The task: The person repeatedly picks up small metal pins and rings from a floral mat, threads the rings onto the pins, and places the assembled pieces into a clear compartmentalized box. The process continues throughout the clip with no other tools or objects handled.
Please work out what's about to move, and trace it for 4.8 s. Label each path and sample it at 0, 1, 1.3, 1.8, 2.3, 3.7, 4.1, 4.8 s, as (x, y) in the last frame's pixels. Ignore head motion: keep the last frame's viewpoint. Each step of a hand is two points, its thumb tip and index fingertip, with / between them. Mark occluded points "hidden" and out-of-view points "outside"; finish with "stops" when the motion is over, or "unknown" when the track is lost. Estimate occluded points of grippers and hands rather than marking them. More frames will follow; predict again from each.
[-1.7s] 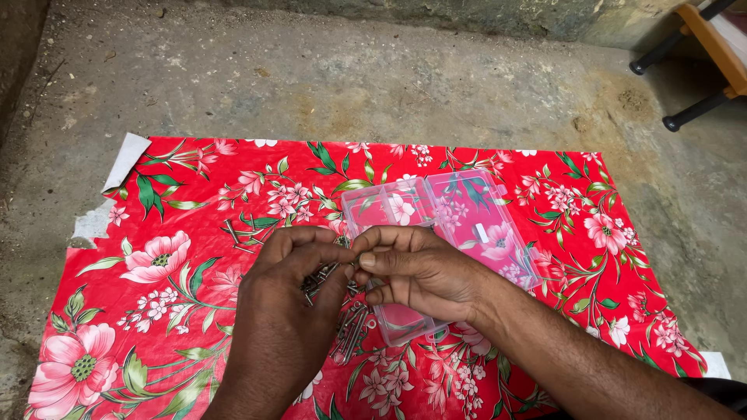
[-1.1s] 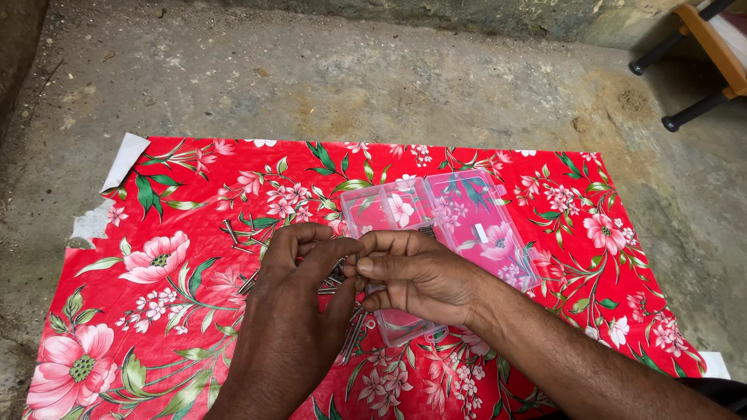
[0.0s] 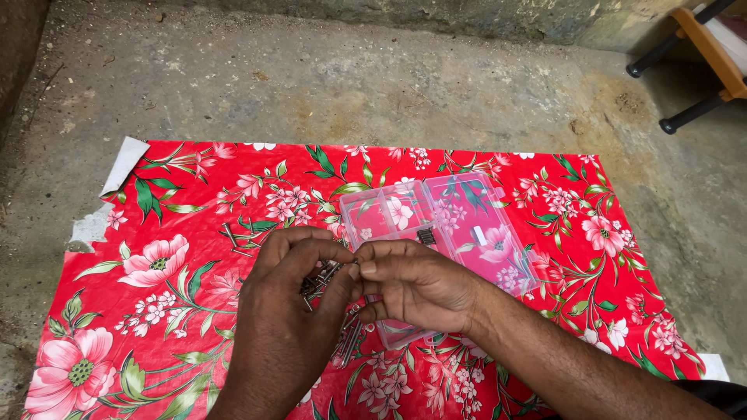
small metal pin: (355, 262) (355, 264) (358, 261) (357, 266) (386, 235) (419, 235) (412, 258) (421, 236)
left hand: (351, 273)/(342, 258) (358, 293)/(355, 244) (354, 288)/(349, 245) (347, 276)/(346, 262) (348, 277)/(346, 264) (343, 278)/(340, 269) stops
right hand: (370, 265)/(358, 269) (368, 257)/(350, 239) (372, 254)/(357, 239) (369, 267)/(359, 260) (399, 239)/(391, 232) (433, 250)/(429, 239) (419, 256)/(419, 250) (433, 245)/(428, 236)

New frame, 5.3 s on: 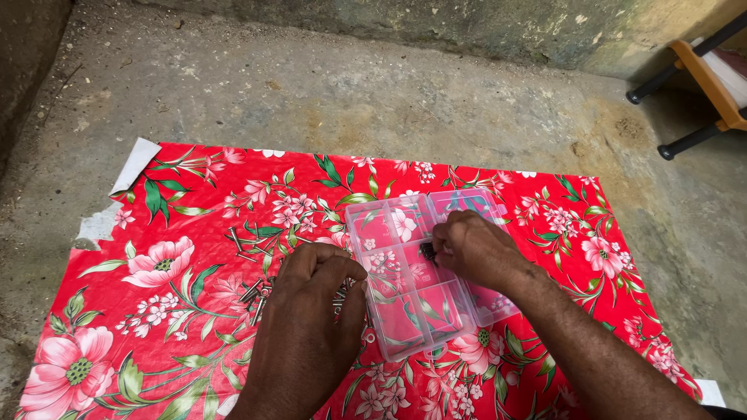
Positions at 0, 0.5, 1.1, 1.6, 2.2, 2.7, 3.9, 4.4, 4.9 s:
right hand: (443, 262)/(444, 250) (436, 265)/(441, 253) (438, 260)/(436, 249) (438, 261)/(434, 251) (438, 261)/(429, 248) (440, 255)/(432, 245) (439, 267)/(435, 247) (431, 271)/(428, 246) (430, 266)/(434, 254)

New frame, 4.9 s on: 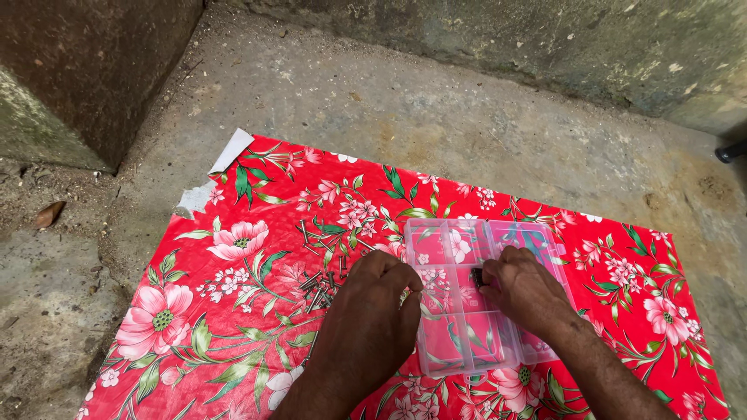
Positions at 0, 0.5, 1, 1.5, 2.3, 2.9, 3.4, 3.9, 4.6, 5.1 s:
left hand: (412, 297)/(414, 288) (414, 297)/(413, 289) (371, 266)/(370, 262) (345, 241)/(333, 250) (356, 313)/(374, 283) (352, 299)/(369, 282) (305, 277)/(296, 276) (318, 295)/(309, 286) (414, 278)/(420, 282) (420, 288)/(429, 296)
right hand: (485, 294)/(491, 282) (489, 290)/(488, 274) (475, 273)/(480, 262) (462, 291)/(457, 277) (453, 285)/(446, 281) (452, 286)/(445, 282) (452, 288)/(445, 286) (451, 294)/(445, 291) (433, 299)/(429, 284) (444, 281)/(432, 270)

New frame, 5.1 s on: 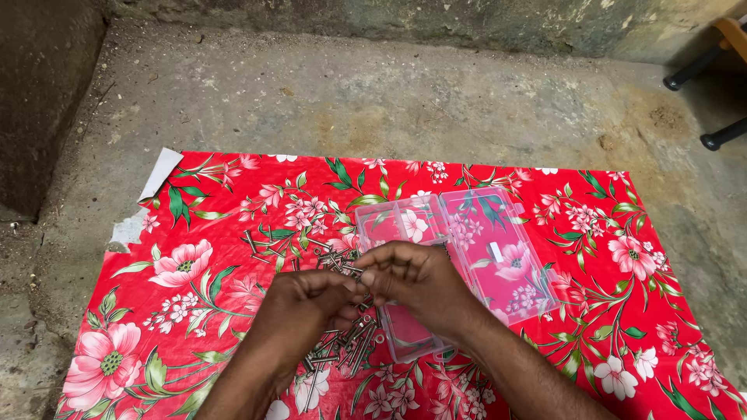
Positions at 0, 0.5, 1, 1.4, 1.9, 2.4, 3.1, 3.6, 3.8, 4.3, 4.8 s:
left hand: (350, 289)/(362, 294) (364, 299)/(368, 264) (364, 306)/(366, 268) (359, 299)/(355, 264) (364, 298)/(358, 267) (363, 300)/(359, 266) (363, 300)/(357, 268) (354, 296)/(356, 265) (347, 293)/(358, 267) (358, 287)/(365, 267) (355, 284)/(356, 267)
right hand: (371, 277)/(361, 268) (374, 280)/(375, 243) (373, 281)/(375, 240) (375, 272)/(359, 281) (371, 279)/(365, 285) (372, 279)/(363, 282) (373, 279)/(361, 282) (366, 286)/(358, 283) (365, 290)/(361, 282) (364, 290)/(360, 279) (366, 289)/(360, 289)

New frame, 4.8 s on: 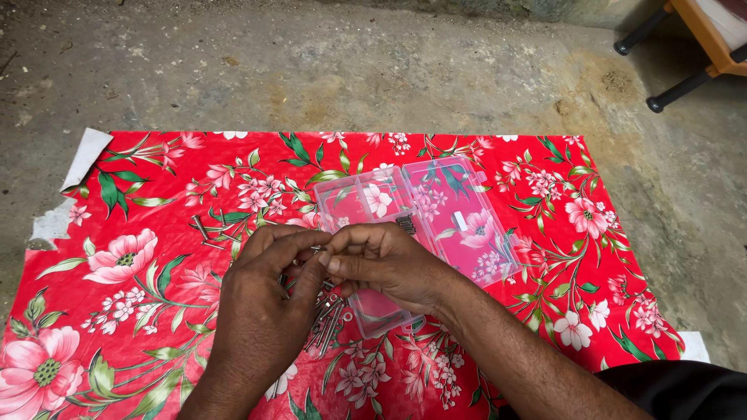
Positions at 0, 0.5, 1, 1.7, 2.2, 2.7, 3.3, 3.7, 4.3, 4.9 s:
small metal pin: (320, 249) (331, 254) (323, 250) (324, 252) (328, 251) (330, 249) (330, 246) (393, 185) (412, 222) hidden
tiny metal ring: (316, 249) (318, 249) (319, 250) (322, 252) (327, 249) (328, 247) (329, 244) (393, 185) (412, 222) hidden
left hand: (321, 259)/(321, 240) (327, 261)/(327, 242) (325, 264)/(323, 240) (318, 256)/(320, 241) (330, 270)/(324, 238) (331, 269)/(326, 236) (330, 273)/(325, 231) (323, 262)/(319, 233) (319, 266)/(317, 239) (317, 268)/(318, 249)
right hand: (334, 263)/(327, 264) (335, 262)/(327, 254) (337, 262)/(333, 253) (339, 254)/(327, 259) (341, 255)/(337, 256) (343, 251)/(338, 255) (342, 247)/(337, 252) (401, 176)/(397, 174) (426, 231)/(416, 220) (411, 247)/(410, 241)

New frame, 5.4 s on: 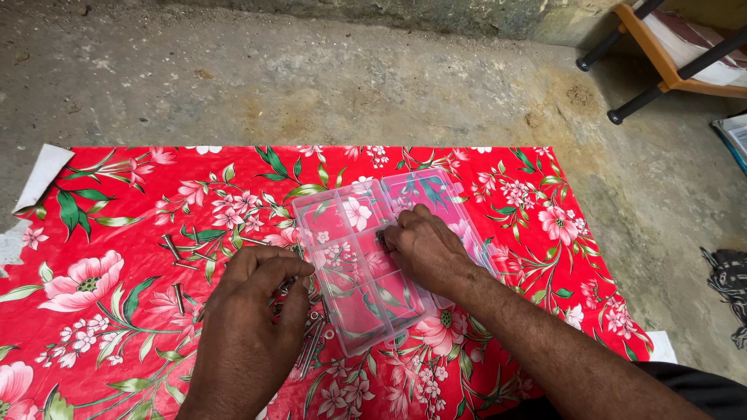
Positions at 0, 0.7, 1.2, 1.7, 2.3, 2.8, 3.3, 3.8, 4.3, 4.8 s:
left hand: (301, 285)/(303, 271) (302, 288)/(304, 271) (303, 287)/(304, 268) (195, 243)/(196, 233) (186, 316)/(194, 313) (218, 332)/(212, 301) (225, 329)/(229, 293) (214, 326)/(206, 286) (238, 326)/(240, 294) (255, 329)/(249, 318)
right hand: (395, 254)/(394, 243) (394, 256)/(395, 242) (396, 251)/(395, 240) (383, 248)/(382, 237) (335, 280)/(341, 272) (340, 288)/(342, 278) (342, 290)/(340, 281) stops

